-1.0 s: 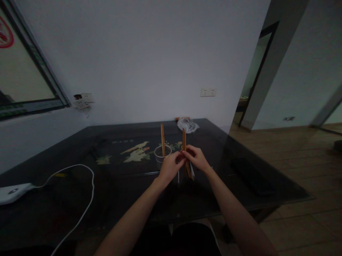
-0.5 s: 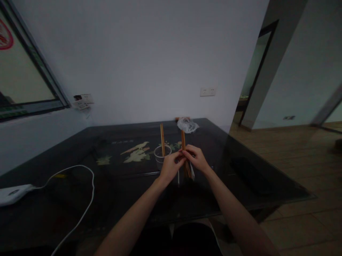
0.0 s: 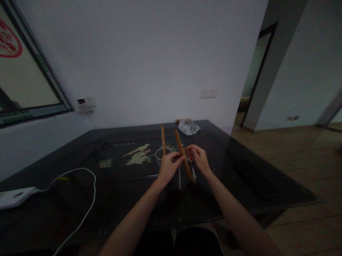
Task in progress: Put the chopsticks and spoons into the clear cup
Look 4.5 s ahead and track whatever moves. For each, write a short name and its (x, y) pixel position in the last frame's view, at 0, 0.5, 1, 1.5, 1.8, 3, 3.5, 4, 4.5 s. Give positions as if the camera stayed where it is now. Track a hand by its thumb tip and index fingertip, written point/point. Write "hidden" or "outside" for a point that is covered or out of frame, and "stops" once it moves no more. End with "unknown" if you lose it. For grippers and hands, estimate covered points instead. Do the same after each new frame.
pair of wooden chopsticks: (184, 155) (142, 127) (157, 138) (159, 141) stops
left hand: (184, 156)/(185, 157) (148, 130)/(147, 130) (160, 140)/(158, 140) (163, 144)/(159, 147) (162, 146)/(158, 150) (152, 132)/(152, 135) (181, 197)/(177, 197) (181, 190)/(175, 194) (180, 191)/(176, 193)
right hand: (191, 147)/(186, 151) (179, 157)/(177, 158) (177, 160)/(176, 158) (176, 161)/(175, 159) (177, 161)/(175, 160) (176, 161)/(175, 162) (178, 161)/(176, 163) (186, 157)/(186, 158) (186, 155)/(187, 155)

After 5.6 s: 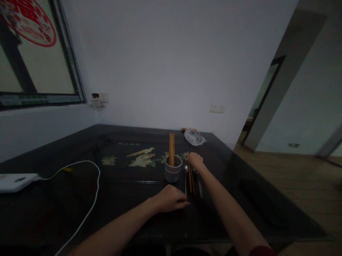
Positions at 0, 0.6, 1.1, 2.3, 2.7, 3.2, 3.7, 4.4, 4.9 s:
pair of wooden chopsticks: hidden (196, 161) (199, 161) (184, 170) (183, 170) (185, 170) (185, 169) (202, 142) (179, 147)
left hand: (187, 204)/(181, 205) (186, 194)/(190, 190) (184, 184)/(184, 171) (183, 181)/(183, 183) (182, 180)/(183, 181) (174, 170)/(171, 166) unknown

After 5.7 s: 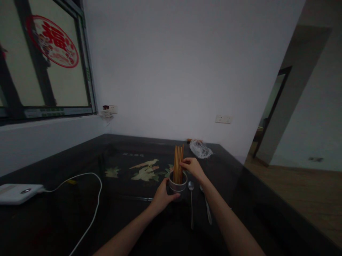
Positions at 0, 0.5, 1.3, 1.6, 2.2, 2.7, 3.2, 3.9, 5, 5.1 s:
long thin metal spoon: (192, 203) (192, 203) (192, 203) (192, 203) (192, 203) (192, 203) (192, 203) (186, 207) (184, 211) (183, 192)
left hand: (178, 195)/(173, 180) (179, 195)/(174, 179) (178, 195)/(174, 178) (179, 196)/(173, 177) (171, 184)/(168, 174) (192, 222)/(197, 217) (191, 223)/(195, 210) (188, 209)/(185, 204) (192, 207)/(185, 206) (187, 190)/(181, 191)
right hand: (180, 164)/(180, 166) (178, 165)/(179, 167) (186, 166)/(185, 166) (200, 179)/(198, 181) (202, 180)/(200, 185) (209, 181)/(207, 185) (208, 181)/(206, 185) (203, 185)/(202, 187) (199, 185)/(197, 187) (195, 187)/(192, 185)

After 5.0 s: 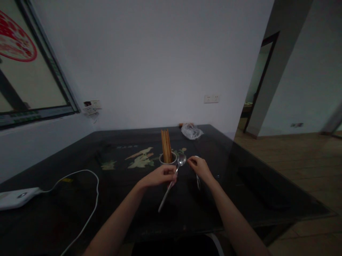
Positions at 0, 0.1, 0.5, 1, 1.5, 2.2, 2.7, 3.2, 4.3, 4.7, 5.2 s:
long thin metal spoon: (172, 183) (169, 168) (149, 148) (157, 152) (161, 153) (160, 157) stops
left hand: (178, 178)/(174, 179) (173, 166)/(169, 168) (151, 146)/(150, 149) (159, 151)/(158, 153) (162, 153)/(161, 154) (161, 153)/(160, 159) (162, 156)/(161, 157) (160, 155)/(158, 157) (157, 155)/(153, 149) (170, 176)/(157, 154) (170, 179)/(161, 157)
right hand: (188, 161)/(187, 163) (185, 163)/(182, 162) (172, 178)/(173, 158) (169, 177)/(172, 159) (168, 177)/(171, 161) (167, 179)/(169, 163) (167, 179)/(170, 163) (168, 179)/(169, 163) (168, 179)/(169, 163) (168, 179)/(169, 163) (179, 174)/(178, 161)

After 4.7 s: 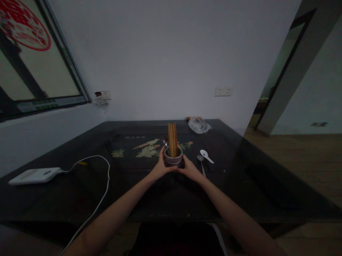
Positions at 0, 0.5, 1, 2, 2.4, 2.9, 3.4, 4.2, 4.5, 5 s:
wide-handled metal spoon: (203, 167) (203, 167) (203, 167) (204, 167) (200, 156) (185, 140) (178, 149) stops
left hand: (176, 167)/(164, 146) (177, 170)/(168, 149) (177, 169)/(169, 150) (177, 167)/(172, 153) stops
right hand: (174, 170)/(176, 155) (185, 166)/(184, 154) (202, 156)/(205, 159) (202, 160)/(204, 161) (197, 150)/(198, 153) (188, 136)/(189, 138) (179, 145)/(180, 149) (179, 148)/(182, 150) (179, 148)/(180, 149) (179, 148)/(180, 144)

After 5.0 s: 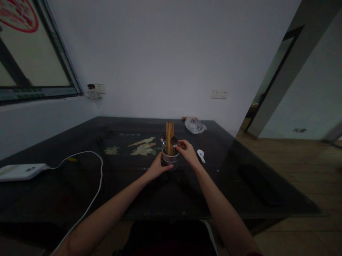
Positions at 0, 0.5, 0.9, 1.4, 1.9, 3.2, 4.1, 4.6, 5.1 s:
white ceramic soup spoon: (201, 155) (201, 155) (201, 155) (201, 155) (201, 155) (201, 157) (205, 152) (166, 137) (170, 143)
left hand: (173, 166)/(169, 153) (173, 166)/(169, 153) (173, 167)/(168, 152) (156, 153)/(153, 146) (169, 146)/(170, 144) (200, 158)/(197, 155) (202, 151)/(202, 152) (169, 135)/(165, 137) (169, 143)/(169, 145)
right hand: (176, 147)/(177, 143) (179, 144)/(179, 142) (194, 138)/(193, 138) (204, 150)/(204, 152) (204, 154)/(205, 156) (204, 158)/(204, 157) (220, 141)/(218, 140) (179, 173)/(177, 155) (172, 169)/(173, 151)

